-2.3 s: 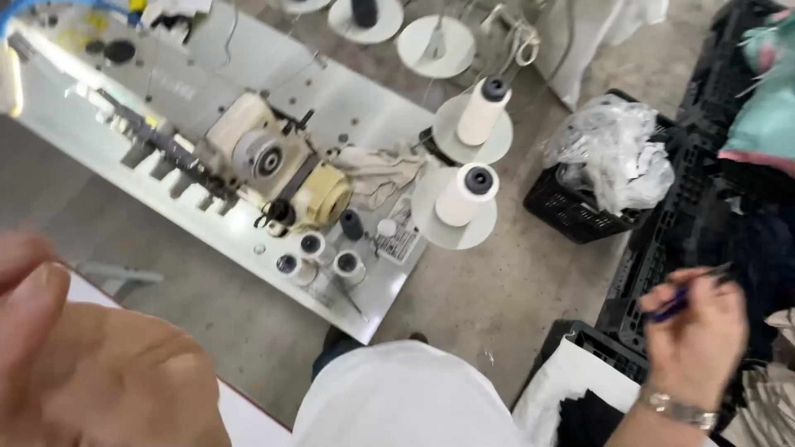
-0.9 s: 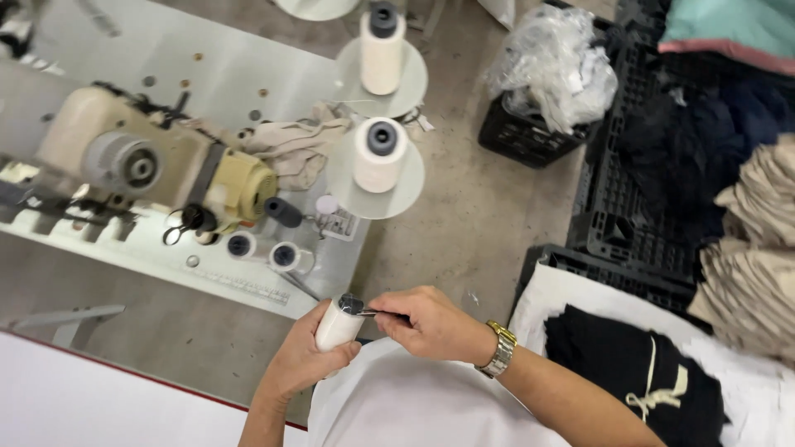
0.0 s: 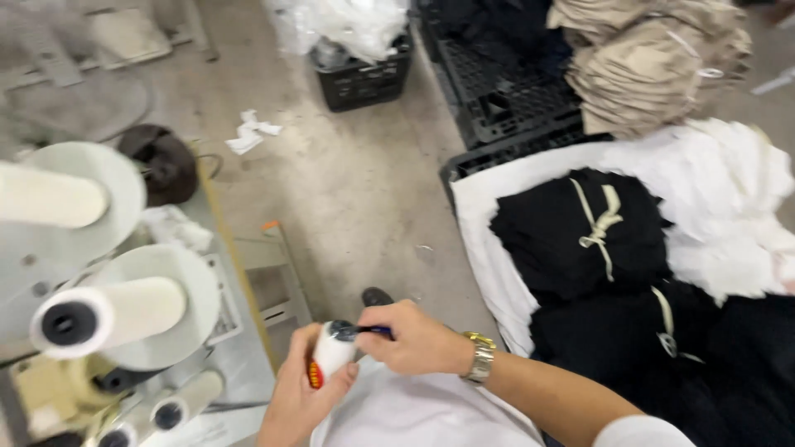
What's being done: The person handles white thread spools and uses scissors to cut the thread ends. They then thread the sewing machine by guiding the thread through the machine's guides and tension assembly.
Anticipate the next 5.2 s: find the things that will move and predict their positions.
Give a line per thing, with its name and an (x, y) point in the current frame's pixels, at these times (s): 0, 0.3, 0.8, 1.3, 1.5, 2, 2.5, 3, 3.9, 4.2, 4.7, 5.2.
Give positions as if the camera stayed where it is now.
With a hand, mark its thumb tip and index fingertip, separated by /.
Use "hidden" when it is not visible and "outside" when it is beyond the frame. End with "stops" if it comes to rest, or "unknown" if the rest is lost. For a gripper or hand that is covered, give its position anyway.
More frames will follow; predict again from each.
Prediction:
dark blue thread snips: (370, 330) (360, 334) (341, 328) (350, 321) (351, 323) (371, 292) (375, 265) (357, 286) (389, 278) (397, 249) (413, 223) (430, 191)
white thread spool: (330, 351) (327, 365) (325, 344) (322, 345) (325, 342) (341, 349) (293, 325) (322, 322) (297, 297) (334, 290) (379, 246) (393, 205)
left hand: (352, 367)/(330, 333) (349, 382)/(338, 359) (336, 363)/(309, 325) (343, 366)/(333, 337) (337, 363)/(319, 322) (362, 375)/(336, 328) (290, 319)/(293, 282) (303, 305)/(329, 282) (255, 275)/(297, 264) (315, 262)/(336, 243) (302, 246)/(326, 260) (380, 200)/(383, 184)
right hand: (361, 338)/(367, 347) (349, 340)/(363, 354) (338, 336)/(355, 346) (342, 332)/(360, 340) (343, 332)/(360, 342) (348, 322)/(330, 283) (351, 268)/(362, 282) (325, 288)/(339, 298) (361, 282)/(369, 302) (369, 253)/(376, 252) (385, 212)/(384, 225) (412, 185)/(413, 200)

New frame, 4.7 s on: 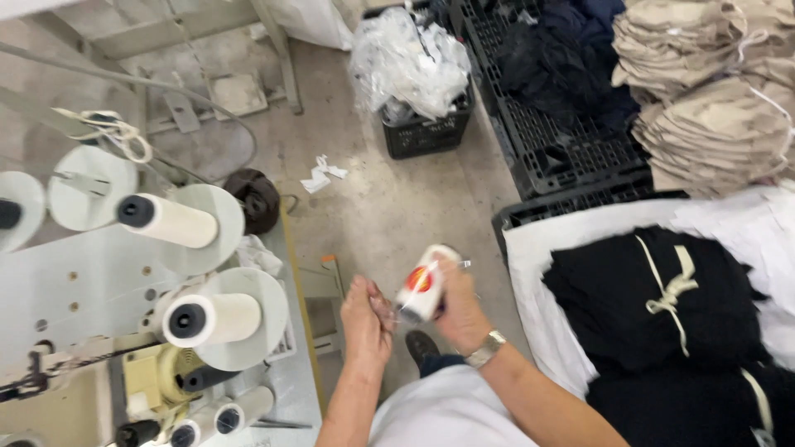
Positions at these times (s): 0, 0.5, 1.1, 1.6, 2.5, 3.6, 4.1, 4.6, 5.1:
dark blue thread snips: (457, 266) (476, 237) (527, 193) (488, 193) hidden (302, 389) (317, 372) (331, 355) (344, 340)
white thread spool: (425, 284) (439, 249) (361, 250) (369, 234) (380, 207) outside outside stops
white thread spool: (244, 410) (244, 410) (244, 410) (244, 410) (244, 410) (244, 410) (244, 410) (244, 410) (273, 419)
left hand: (356, 278)/(376, 292) (428, 242)/(432, 228) (350, 223)/(367, 234) (352, 207)/(371, 208) (388, 208)/(340, 180) outside (203, 435)/outside (262, 410)/(225, 400) (250, 422)/(247, 404)
right hand: (432, 253)/(430, 266) (460, 231)/(459, 245) (501, 195)/(535, 185) (480, 181)/(469, 167) (408, 224)/(408, 226) (295, 398)/(302, 401) (250, 423)/(238, 379) (323, 407)/(318, 384) (348, 345)/(337, 341)

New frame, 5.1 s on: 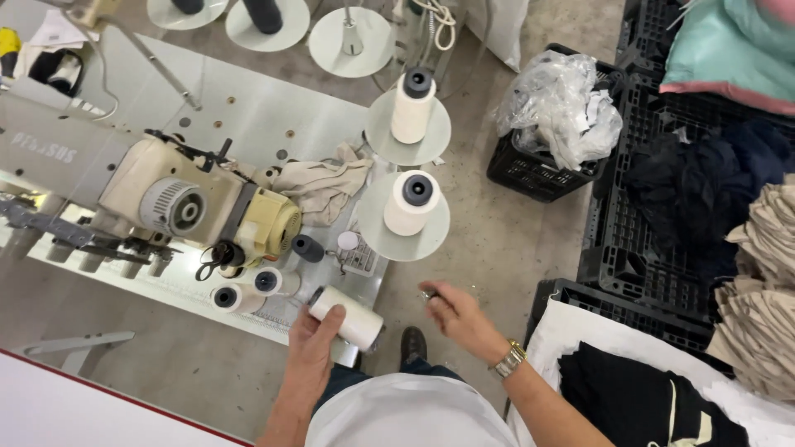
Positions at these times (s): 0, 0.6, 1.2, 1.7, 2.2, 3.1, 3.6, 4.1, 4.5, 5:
dark blue thread snips: (429, 294) (442, 332) (459, 338) (470, 349) (457, 343) (480, 343) (498, 311) (480, 309) (513, 301) (511, 304)
white thread spool: (347, 318) (385, 350) (413, 337) (418, 377) (427, 355) (425, 329) (430, 337) (444, 327) (471, 318) (452, 315)
clear plastic wrapper: hidden hidden hidden hidden hidden hidden hidden hidden (468, 288) (463, 313)
left hand: (339, 307)/(332, 292) (412, 345)/(419, 319) (434, 358)/(439, 319) (453, 395)/(444, 382) (445, 381)/(430, 363) (449, 348)/(417, 291) (439, 303)/(450, 298) (431, 295)/(432, 296) (450, 287)/(430, 266) (478, 317)/(477, 302)
right hand: (432, 301)/(420, 291) (439, 335)/(440, 348) (446, 342)/(463, 370) (461, 353)/(473, 371) (451, 348)/(479, 360) (455, 335)/(456, 346) (471, 321)/(461, 290) (447, 327)/(456, 310) (486, 314)/(484, 270) (486, 300)/(491, 292)

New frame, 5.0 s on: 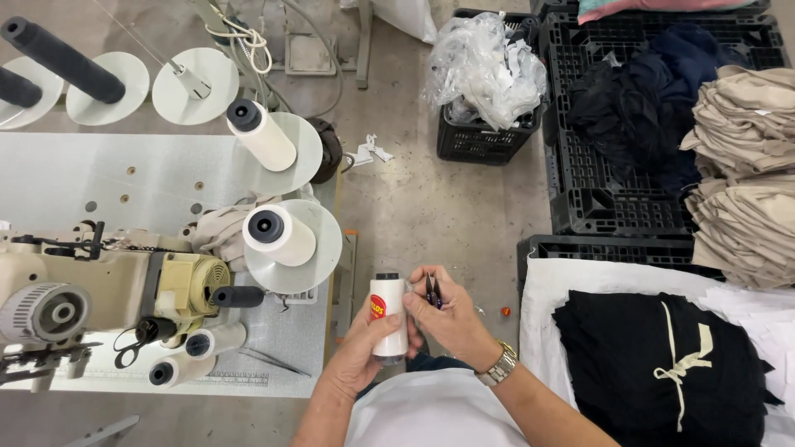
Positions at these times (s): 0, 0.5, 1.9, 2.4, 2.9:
dark blue thread snips: (432, 292) (425, 317) (413, 304) (489, 177) (448, 99)
white thread spool: (388, 318) (393, 318) (385, 317) (382, 296) (382, 190)
clear plastic wrapper: (390, 315) (403, 308) (404, 352) (469, 213) (436, 133)
left hand: (402, 315)/(405, 299) (395, 287)/(397, 294) (386, 313)/(382, 288) (387, 256)/(382, 264) (354, 160)/(320, 146)
right hand: (405, 296)/(411, 286) (413, 312)/(424, 319) (402, 312)/(412, 316) (482, 180)/(485, 184) (438, 126)/(441, 86)

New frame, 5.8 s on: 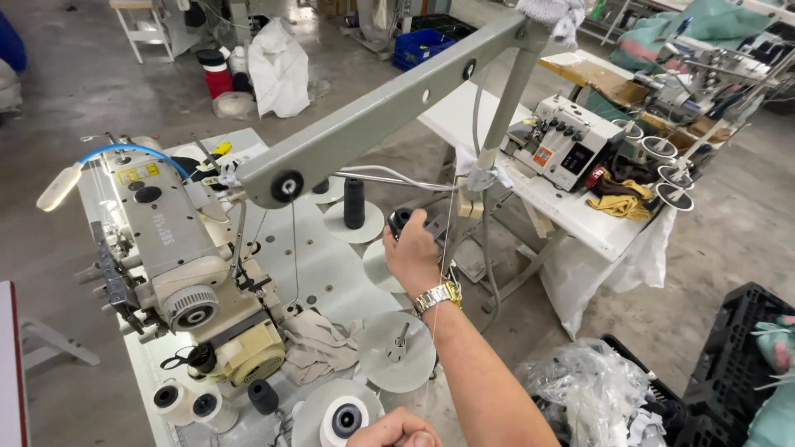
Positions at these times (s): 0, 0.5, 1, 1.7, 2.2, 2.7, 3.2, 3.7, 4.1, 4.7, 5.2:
dark blue thread snips: hidden (449, 293) (489, 397) (471, 342) (483, 328) (492, 312) (468, 358) (482, 325) (478, 330) (500, 308) (511, 302)
white thread spool: hidden hidden (423, 394) (428, 349) (428, 338) (420, 336) (411, 331) (393, 333) (388, 336) (395, 341) (394, 315)
white thread spool: (400, 228) (405, 250) stops
right hand: (388, 227)/(406, 229) (421, 285)/(399, 283) (454, 443)/(429, 380) (436, 359)/(431, 342) (450, 344)/(439, 321) (469, 311)/(458, 277) (453, 354)/(457, 351) (450, 346)/(455, 348) (443, 347)/(425, 326) (467, 318)/(473, 334) (473, 304)/(471, 317)

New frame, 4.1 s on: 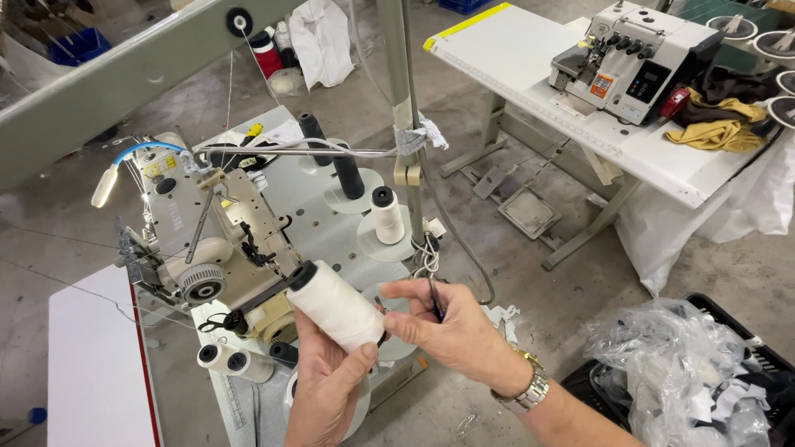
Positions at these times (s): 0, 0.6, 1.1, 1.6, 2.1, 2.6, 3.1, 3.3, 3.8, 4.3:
dark blue thread snips: (436, 300) (450, 277) (469, 270) (465, 271) (472, 277) (566, 317) (563, 374) (643, 337) (533, 323) (429, 401)
white thread spool: (335, 308) (334, 314) (359, 285) (381, 301) (382, 314) stops
left hand: (374, 345)/(316, 278) (350, 331)/(356, 282) (396, 300)/(368, 268) (400, 311)/(378, 268) (415, 317)/(354, 264) (413, 379)/(450, 397) (427, 321)/(460, 330) (422, 321)/(459, 340) (385, 315)/(406, 313) (348, 287)/(411, 267)
right hand: (389, 319)/(382, 297) (409, 290)/(420, 306) (421, 275)/(425, 288) (422, 274)/(426, 289) (427, 280)/(430, 293) (520, 318)/(499, 327) (525, 384)/(500, 393) (599, 309)/(570, 283) (486, 296)/(469, 286) (394, 332)/(381, 320)

